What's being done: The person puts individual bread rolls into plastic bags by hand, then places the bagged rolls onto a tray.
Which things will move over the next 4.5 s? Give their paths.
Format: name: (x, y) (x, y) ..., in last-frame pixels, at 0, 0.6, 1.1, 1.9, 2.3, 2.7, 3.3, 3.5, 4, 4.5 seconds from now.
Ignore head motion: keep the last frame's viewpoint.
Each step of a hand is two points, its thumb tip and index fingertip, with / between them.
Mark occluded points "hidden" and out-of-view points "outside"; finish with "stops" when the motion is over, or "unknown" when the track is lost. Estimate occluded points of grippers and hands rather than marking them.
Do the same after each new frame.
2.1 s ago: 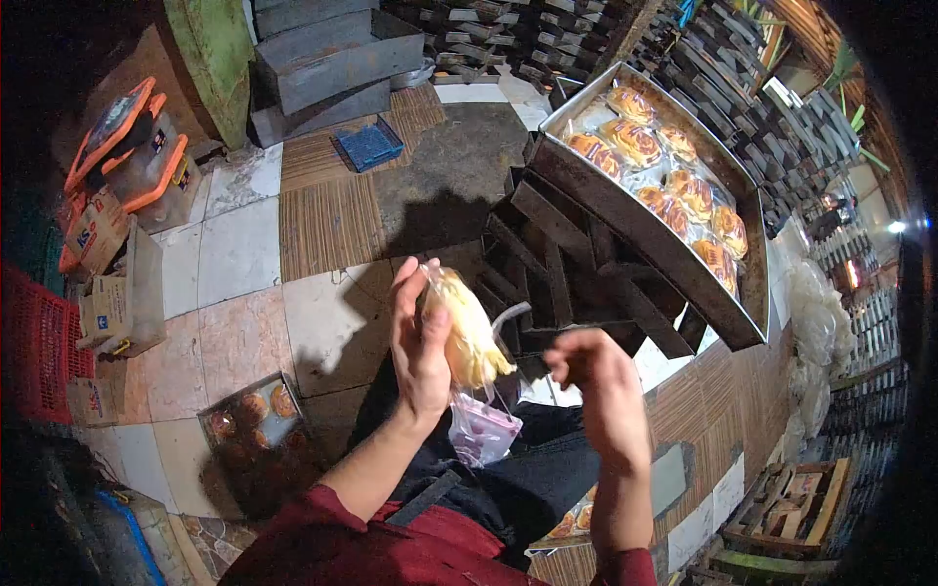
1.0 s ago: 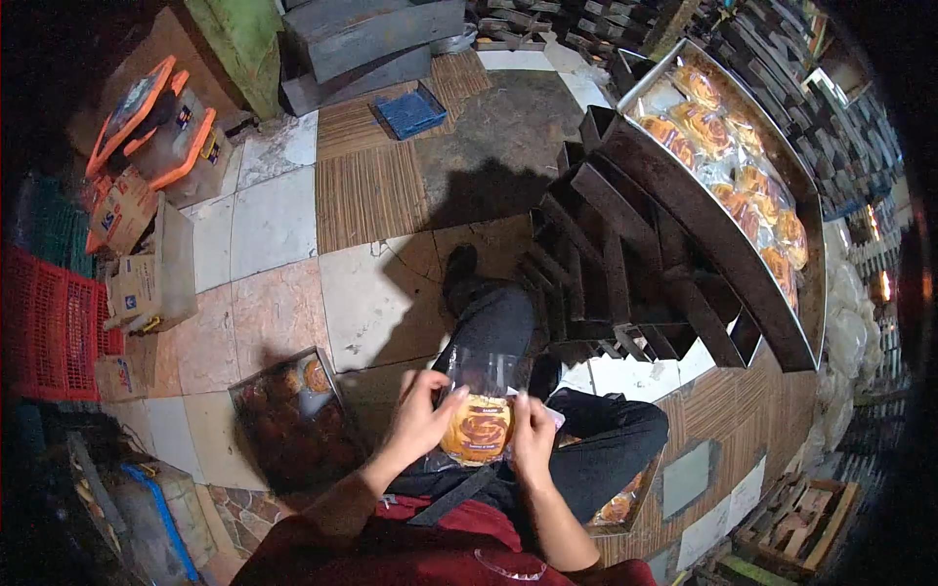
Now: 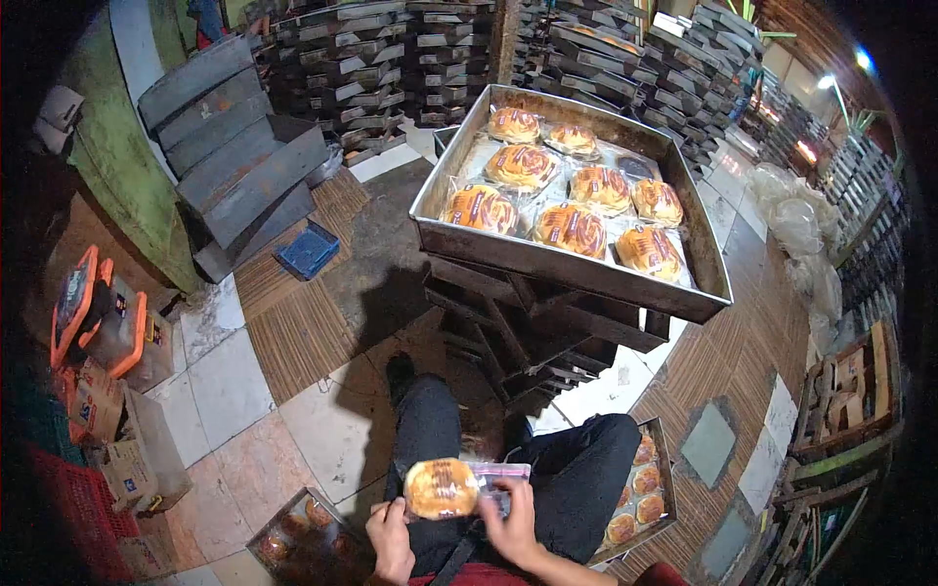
bagged bread roll: (441, 488) (673, 97) (695, 197) (729, 450) (686, 470) (673, 480) (681, 481) hidden hidden hidden
metal tray of bagged rolls: (569, 198) (569, 198) (595, 225) (684, 478) (641, 483) (627, 489) (650, 492) stops
left hand: (401, 501)/(403, 511) (421, 492)/(402, 477) (448, 490)/(428, 474) (446, 486)/(435, 471) (448, 484)/(440, 474) (457, 483)/(450, 471) (476, 467)/(477, 459) (458, 453)/(458, 450) (467, 443)/(464, 441) (454, 442)/(455, 440)
right hand: (477, 500)/(494, 483) (750, 95)/(749, 125) (714, 323)/(707, 321) (642, 545)/(648, 540) (582, 526)/(581, 522) (557, 532)/(555, 527) (535, 472)/(528, 456) (485, 495)/(477, 479) (499, 473)/(493, 458) (479, 524)/(471, 506)

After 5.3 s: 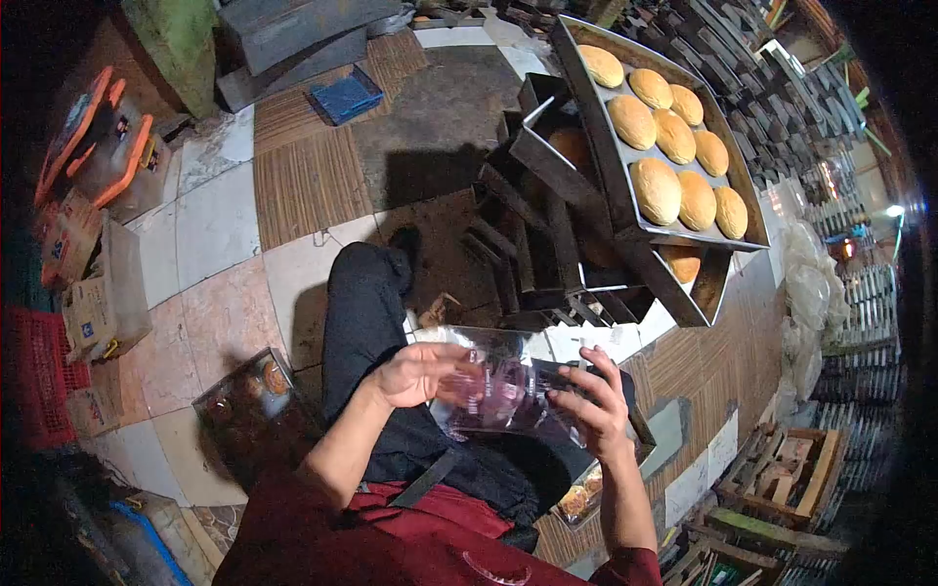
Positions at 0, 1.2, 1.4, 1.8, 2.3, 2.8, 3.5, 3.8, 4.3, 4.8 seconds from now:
round bread roll: (655, 190) (663, 342) (569, 397) (589, 388) (475, 344) (461, 332) (440, 407) (399, 429) (436, 423) (415, 357)
clear printed plastic bag: (498, 384) (496, 351) (521, 395) (559, 364) (473, 351) (465, 342) (443, 398) (401, 418) (438, 428) (415, 356)
left hand: (445, 356)/(474, 358) (437, 351)/(453, 352) (483, 395)/(484, 371) (494, 403)/(468, 330) (425, 314)/(483, 329) (392, 298)/(445, 243) outside (352, 387)/(347, 382) (414, 475)/(397, 468) (361, 372)/(364, 388)
right hand: (564, 408)/(555, 393) (712, 342)/(685, 315) (616, 385)/(593, 369) (595, 433)/(631, 394) (477, 423)/(477, 411) (486, 438)/(504, 433) (466, 394)/(453, 370) (440, 382)/(437, 392) (490, 443)/(494, 437) (472, 368)/(466, 392)

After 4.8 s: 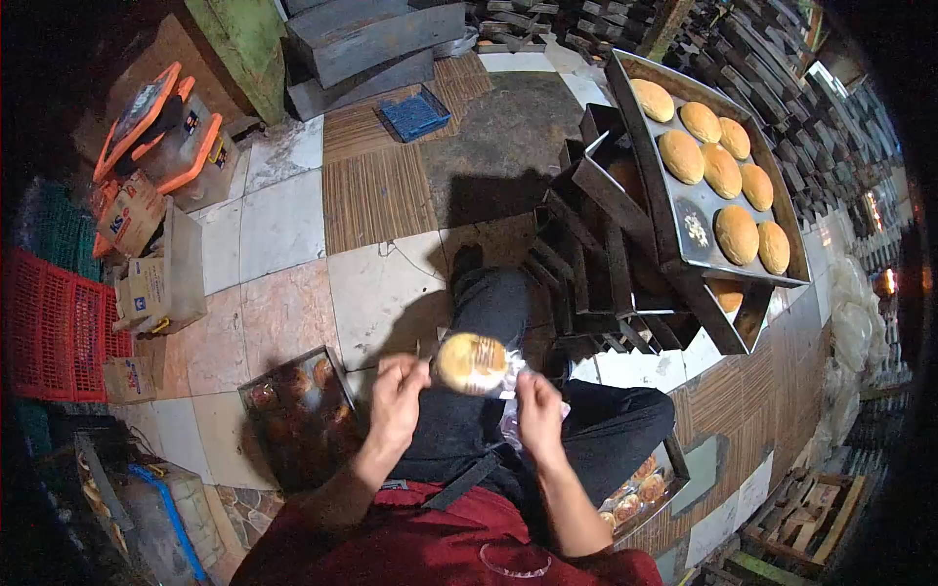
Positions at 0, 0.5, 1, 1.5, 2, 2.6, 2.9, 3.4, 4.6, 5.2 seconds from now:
round bread roll: (471, 363) (542, 370) (695, 206) stops
round bread roll: (736, 234) (736, 234) (736, 234) (736, 234) (736, 234) (736, 234) (740, 230) (615, 419) (512, 321) (527, 312)
clear printed plastic bag: (471, 363) (542, 370) (696, 212) stops
clear printed plastic bag: hidden hidden hidden (526, 412) (521, 408) (520, 291) (480, 287) (540, 396) (520, 348) (527, 347)
left hand: (421, 369)/(421, 385) (408, 389)/(422, 382) (435, 392)/(443, 386) (496, 405)/(504, 407) (469, 356)/(513, 373) (444, 324)/(463, 382) (445, 351)/(460, 389) (529, 408)/(528, 389) (453, 306)/(533, 295) (467, 297)/(536, 261)
right hand: (524, 375)/(517, 398) (540, 393)/(588, 331) (623, 368)/(629, 358) (525, 444)/(526, 431) (572, 477)/(557, 462) (762, 220)/(765, 211) (743, 200)/(745, 212) (625, 460)/(645, 381) (493, 472)/(497, 439) (538, 432)/(562, 420)

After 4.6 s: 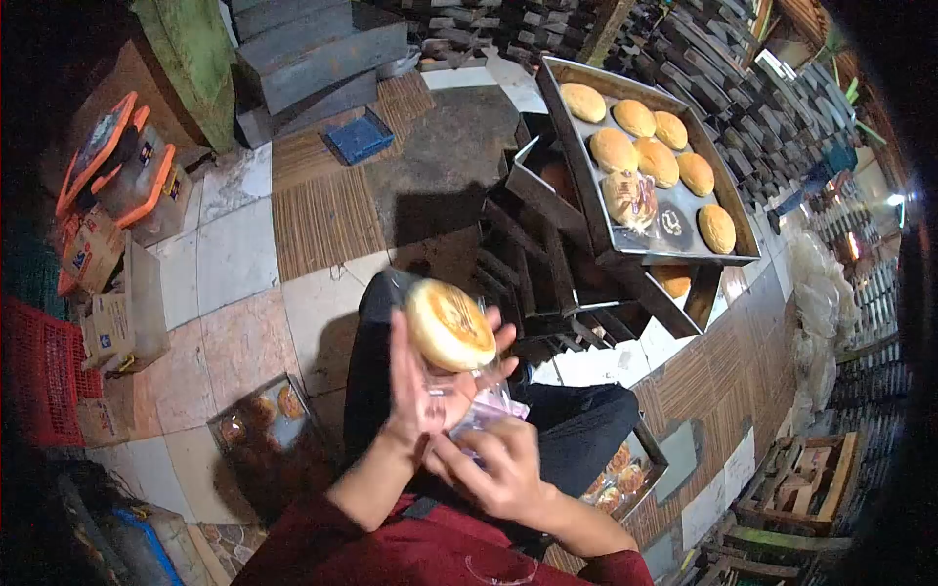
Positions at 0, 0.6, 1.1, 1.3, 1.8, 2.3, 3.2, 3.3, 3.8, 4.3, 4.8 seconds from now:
round bread roll: (450, 325) (456, 310) (421, 281) (455, 298) (421, 290) (439, 302) (415, 266) (422, 276) (414, 447) (442, 440) (426, 386)
clear printed plastic bag: (457, 349) (456, 340) (429, 308) (451, 330) (436, 320) (446, 328) (432, 296) (436, 301) (418, 434) (447, 456) (427, 374)
left hand: (388, 313)/(468, 298) (396, 302)/(462, 264) (381, 269)/(428, 255) (409, 285)/(465, 254) (385, 274)/(422, 267) (394, 282)/(437, 274) (370, 260)/(407, 243) (373, 273)/(419, 254) (364, 388)/(353, 373) (419, 434)/(410, 423) (405, 359)/(402, 361)
right hand: (448, 472)/(445, 438) (489, 430)/(511, 416) (477, 561)/(482, 547) (520, 417)/(517, 400) (475, 574)/(481, 559) (477, 418)/(492, 405) outside/(485, 578) (533, 520)/(513, 450) (435, 441)/(443, 424) (485, 430)/(482, 428) (499, 361)/(499, 375)

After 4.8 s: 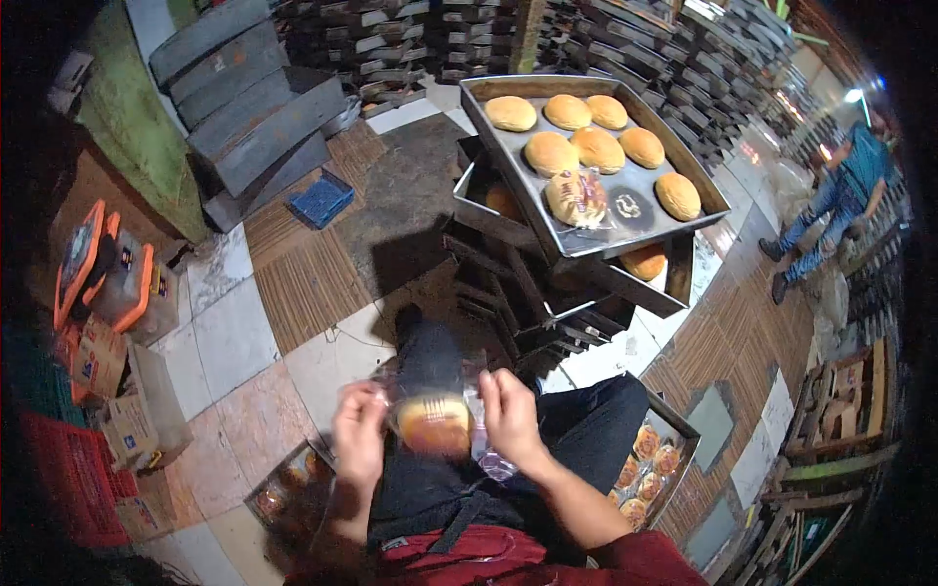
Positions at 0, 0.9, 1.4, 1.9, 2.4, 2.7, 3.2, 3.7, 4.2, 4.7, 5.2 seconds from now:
round bread roll: (434, 425) (650, 176) (628, 199) stops
round bread roll: (677, 195) (677, 195) (677, 195) (677, 195) (677, 195) (677, 195) (677, 195) (677, 195) (676, 192) (632, 349) (581, 396)
clear printed plastic bag: (434, 413) (650, 176) (629, 203) stops
clear printed plastic bag: hidden hidden hidden hidden (491, 440) (489, 443) (482, 432) (462, 361) (451, 366) (493, 389) (564, 379)
left hand: (392, 410)/(390, 413) (457, 452)/(457, 442) (501, 463)/(493, 449) (450, 418)/(448, 411) (438, 388)/(443, 387) (473, 431)/(485, 420) (426, 381)/(463, 394) (422, 374)/(437, 398) (421, 379)/(430, 388) (460, 389)/(460, 391) (447, 410)/(444, 386)
right hand: (478, 393)/(484, 405) (816, 228)/(828, 189) unknown

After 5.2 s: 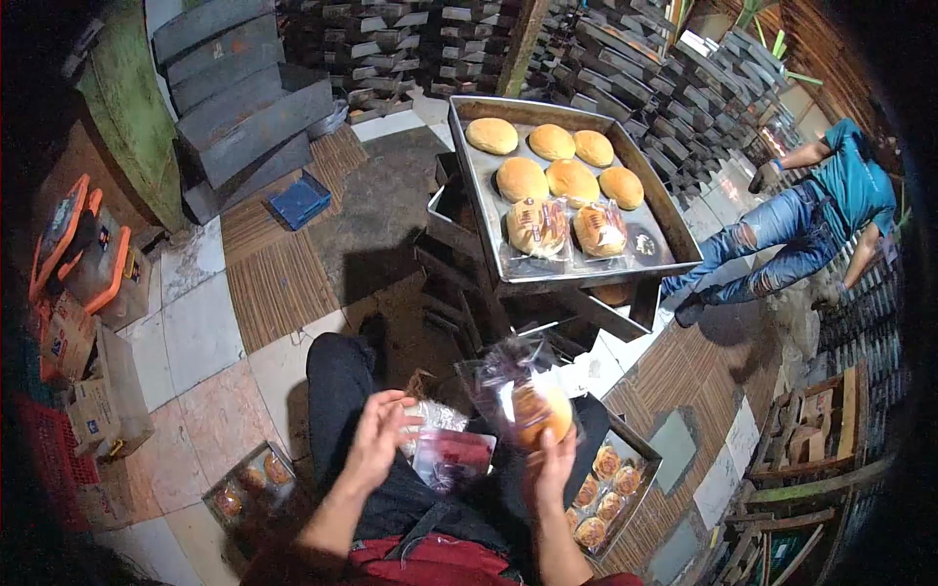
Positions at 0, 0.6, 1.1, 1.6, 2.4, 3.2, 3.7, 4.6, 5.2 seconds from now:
round bread roll: (539, 413) (427, 426) (366, 358) (367, 351) (337, 365) (402, 474) (407, 488) (434, 430) (651, 238)
clear printed plastic bag: (523, 396) (432, 426) (378, 375) (383, 359) (351, 374) (402, 456) (408, 483) (437, 433) (651, 239)
left hand: (407, 418)/(405, 396) (397, 401)/(437, 398) (330, 367)/(373, 348) (300, 370)/(356, 321) (291, 360)/(325, 347) (373, 441)/(361, 436) (396, 476)/(388, 478) (340, 457)/(345, 445) (351, 433)/(341, 419)
right hand: (539, 435)/(543, 413) (421, 489)/(436, 440) (398, 464)/(391, 447) (414, 438)/(421, 427) (417, 558)/(419, 552) (422, 440)/(421, 440) (439, 477)/(443, 478) (432, 451)/(449, 387) (527, 426)/(536, 423)

